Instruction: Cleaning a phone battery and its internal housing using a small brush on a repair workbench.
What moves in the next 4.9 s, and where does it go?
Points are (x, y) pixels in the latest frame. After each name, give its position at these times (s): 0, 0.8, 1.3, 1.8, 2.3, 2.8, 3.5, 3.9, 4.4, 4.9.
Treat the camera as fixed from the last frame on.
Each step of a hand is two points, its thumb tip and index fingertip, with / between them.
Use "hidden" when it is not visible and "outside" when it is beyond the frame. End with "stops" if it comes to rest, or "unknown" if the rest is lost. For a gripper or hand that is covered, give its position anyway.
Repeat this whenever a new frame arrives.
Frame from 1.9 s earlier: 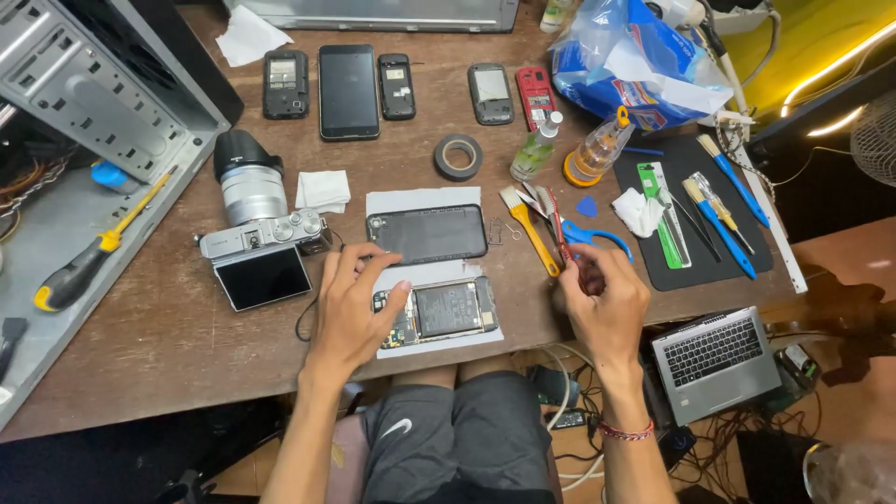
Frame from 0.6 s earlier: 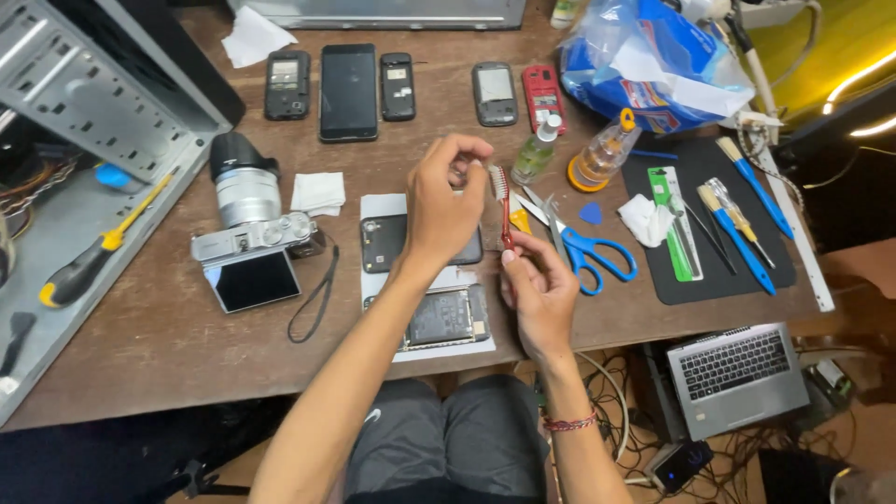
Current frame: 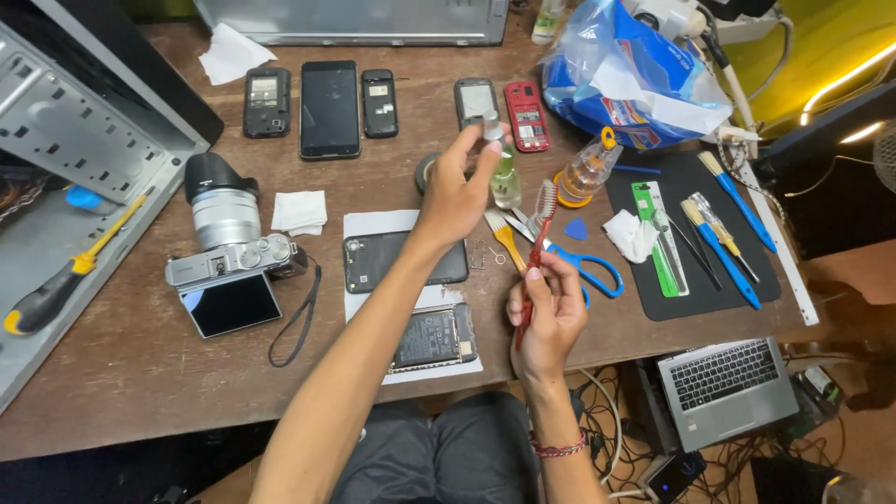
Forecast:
red toothbrush: (538, 249) (508, 242) (502, 243) (502, 244) (502, 246) (497, 246) (436, 255) (398, 249) (406, 247) (460, 214)
small green spray bottle: (503, 174) hidden hidden hidden (385, 122) (370, 158) stops
left hand: (495, 148)/(508, 129) (487, 173)/(454, 241) (487, 176)/(459, 240) (481, 185)/(461, 246) (386, 125)/(398, 132) (377, 153)/(343, 113) (368, 331)/(362, 280) (362, 326)/(357, 278) (364, 328)/(358, 276) (357, 315)/(347, 280)
right hand: (534, 271)/(540, 254) (507, 268)/(513, 247) (504, 268)/(509, 249) (505, 268)/(508, 250) (505, 269)/(508, 250) (499, 273)/(504, 253) (462, 275)/(445, 258) (431, 266)/(401, 251) (435, 267)/(411, 249) (459, 247)/(467, 230)

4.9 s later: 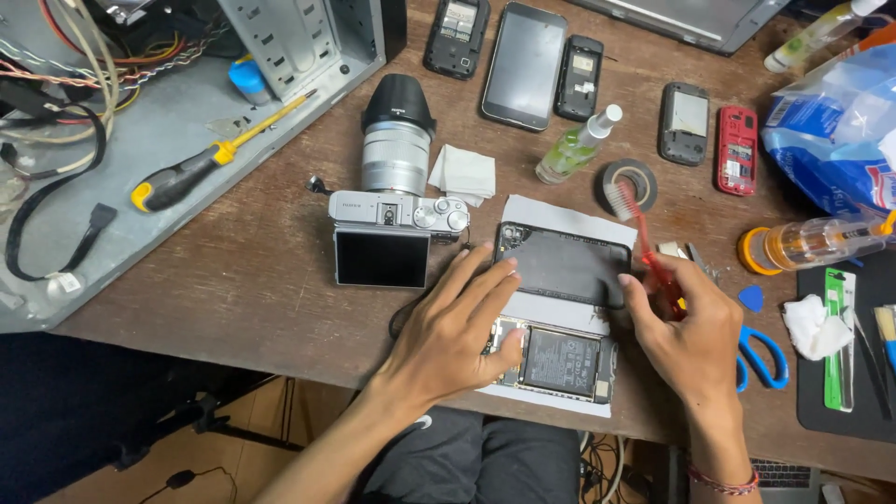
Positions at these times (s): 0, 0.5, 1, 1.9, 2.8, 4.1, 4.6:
red toothbrush: (647, 245) (658, 237) (712, 241) (704, 162) (674, 200) (685, 226) (651, 239)
black phone back cover: (563, 266) (563, 263) (594, 266) (577, 263) (537, 308) (575, 264) (572, 268)
roll of black tape: (629, 186) (629, 186) (629, 186) (625, 185) (602, 231) hidden hidden
left hand: (515, 324)/(515, 281) (506, 302)/(503, 276) (531, 291)/(527, 240) (515, 269)/(518, 235) (466, 307)/(474, 273) (558, 292)/(541, 205) (552, 301)/(543, 207)
right hand: (631, 280)/(647, 265) (629, 274)/(637, 278) (676, 277)/(672, 284) (629, 222)/(689, 221) (592, 263)/(666, 262) (628, 258)/(671, 286) (614, 259)/(655, 283)

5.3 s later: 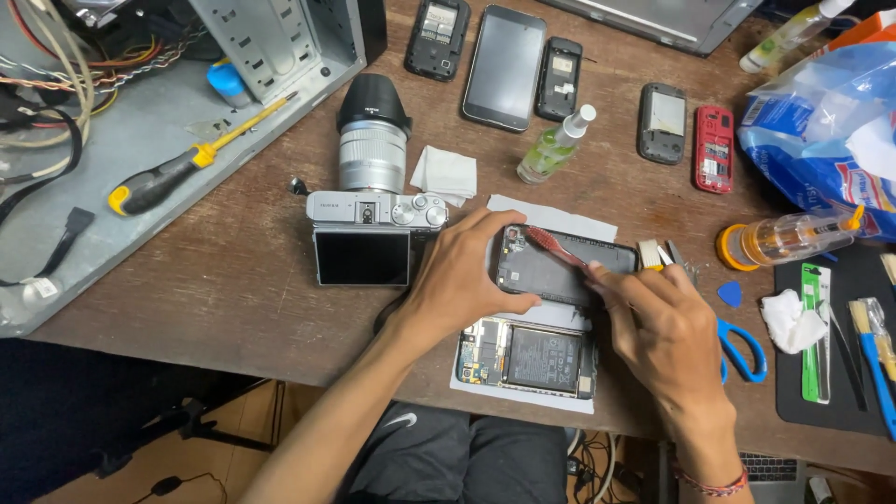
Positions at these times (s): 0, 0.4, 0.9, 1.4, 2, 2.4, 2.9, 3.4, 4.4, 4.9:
red toothbrush: (581, 265) (555, 283) (616, 272) (617, 275) (572, 264) (576, 289) (555, 279) (562, 284) (565, 295) (562, 262)
right hand: (601, 280)/(591, 283) (576, 301)/(567, 302) (635, 294)/(630, 276) (634, 292)/(628, 287) (592, 280)/(583, 276) (594, 300)/(585, 297) (576, 292)/(565, 293) (581, 300)/(571, 295) (581, 304)/(579, 302) (581, 273)/(573, 273)

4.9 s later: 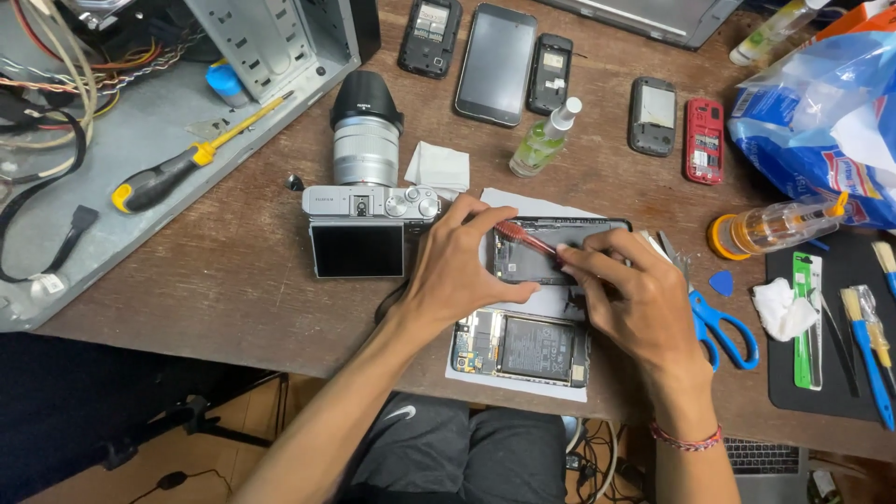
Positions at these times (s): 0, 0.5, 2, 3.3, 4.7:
red toothbrush: (552, 252) (566, 268) (626, 258) (591, 261) (568, 262)
right hand: (570, 262)/(562, 262) (585, 279)/(574, 278) (649, 269)/(643, 259) (616, 278)/(607, 275) (583, 281)/(581, 268)

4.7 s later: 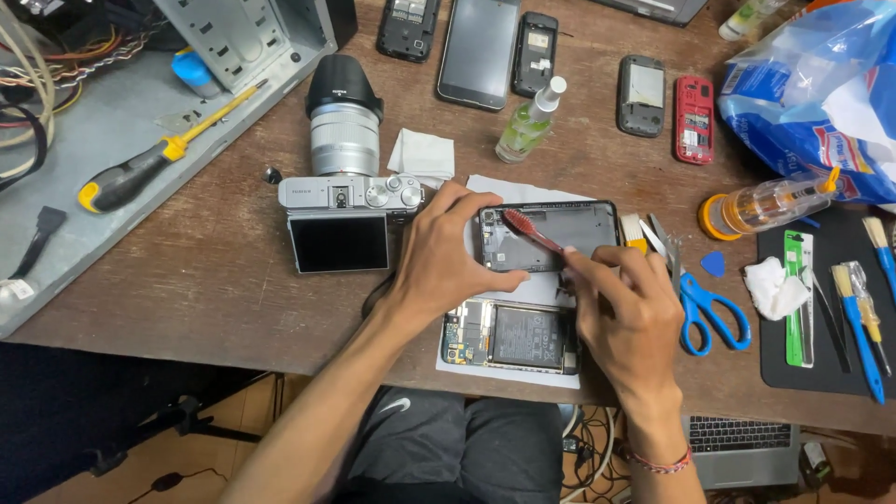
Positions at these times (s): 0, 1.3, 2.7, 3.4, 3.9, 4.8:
red toothbrush: (557, 248) (664, 250) (668, 178) (687, 204) (682, 203) (685, 179)
black phone back cover: (547, 237) (549, 236) (560, 172) (578, 178) (570, 188) (542, 207)
left hand: (525, 277)/(499, 201) (523, 278)/(501, 197) (492, 176)/(511, 126) (507, 175)/(533, 173) (498, 213)/(492, 175) (527, 161)/(573, 210)
right hand: (572, 266)/(571, 253) (679, 267)/(677, 252) (607, 216)/(612, 186) (621, 234)/(630, 202) (629, 210)/(634, 187) (594, 195)/(599, 178)

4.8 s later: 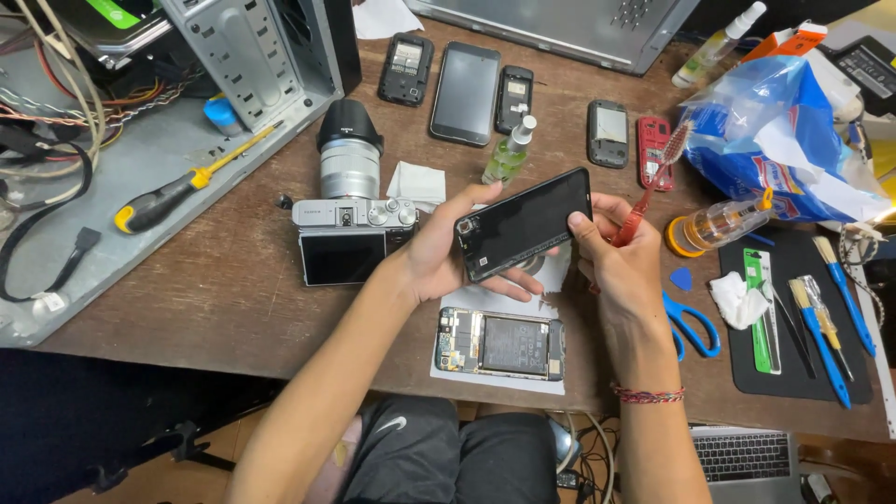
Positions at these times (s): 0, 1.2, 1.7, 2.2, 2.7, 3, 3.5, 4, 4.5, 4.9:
red toothbrush: (645, 199) (554, 256) (545, 233) (533, 242) (527, 254) (509, 275) (504, 268) (532, 217) (558, 221) (563, 226)
black phone back cover: (524, 224) (496, 228) (503, 243) (492, 241) (480, 233) (469, 223) (482, 236) (486, 266) (479, 269) (492, 276)
left hand: (507, 183)/(550, 225) (477, 198)/(521, 223) (477, 212)/(544, 240) (460, 210)/(520, 204) (448, 198)/(519, 192) (439, 187)/(504, 182) (452, 198)/(523, 194) (457, 222)/(533, 262) (457, 220)/(533, 238) (476, 227)/(542, 249)
right hand: (569, 214)/(573, 200) (577, 286)/(554, 269) (563, 273)/(548, 237) (547, 286)/(536, 246) (541, 301)/(530, 257) (523, 336)/(514, 280) (519, 320)/(513, 274) (565, 248)/(544, 220) (602, 256)/(570, 229) (606, 262)/(580, 237)

